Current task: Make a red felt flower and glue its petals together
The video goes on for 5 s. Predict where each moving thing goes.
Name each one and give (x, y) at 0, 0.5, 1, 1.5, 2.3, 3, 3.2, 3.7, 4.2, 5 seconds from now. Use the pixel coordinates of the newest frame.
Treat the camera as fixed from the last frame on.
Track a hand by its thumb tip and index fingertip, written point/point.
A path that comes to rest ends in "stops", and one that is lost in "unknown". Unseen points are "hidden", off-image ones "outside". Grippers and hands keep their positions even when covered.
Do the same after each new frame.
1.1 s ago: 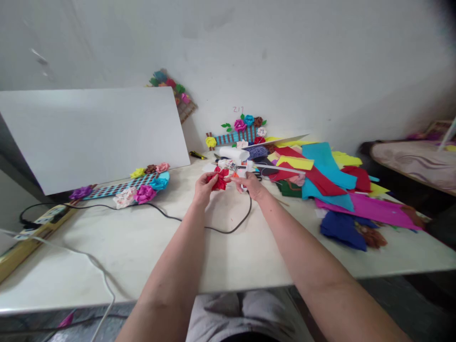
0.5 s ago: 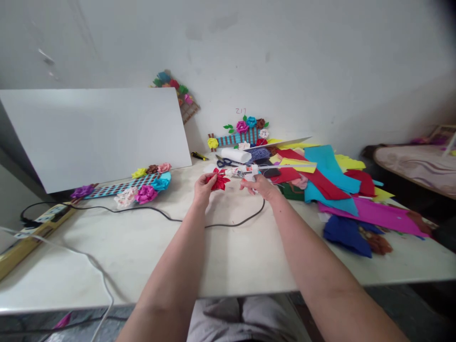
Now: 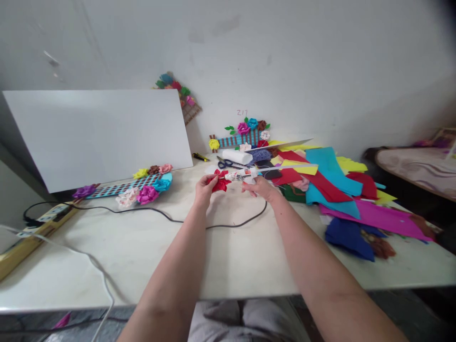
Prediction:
white hot glue gun: (247, 175) (242, 176) (241, 178) (239, 179) (246, 174) (226, 190) (223, 193) (221, 199) stops
left hand: (220, 177)/(216, 177) (219, 176)/(215, 177) (219, 175)/(215, 177) (219, 174)/(215, 177) (216, 174)/(212, 176) (213, 172)/(208, 169) (218, 174)/(213, 169) (221, 176)/(217, 173) (224, 176)/(219, 171) (225, 181)/(226, 177)
right hand: (241, 187)/(244, 189) (239, 188)/(244, 189) (239, 186)/(245, 187) (238, 187)/(239, 182) (242, 179)/(247, 183) (239, 193)/(233, 184) (233, 192)/(230, 184) (238, 187)/(234, 182) (231, 179)/(232, 182) (236, 182)/(235, 184)

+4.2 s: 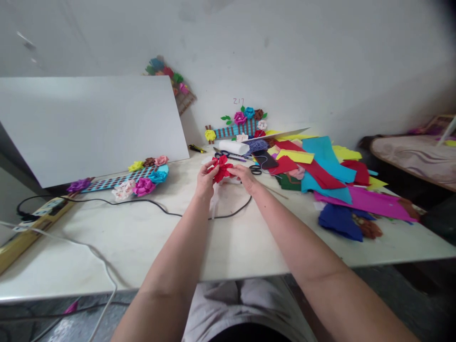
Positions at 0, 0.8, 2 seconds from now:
red felt flower: (222, 169) (225, 173) (227, 178)
left hand: (220, 166)/(215, 162) (221, 171)/(223, 167) (223, 172)/(223, 173)

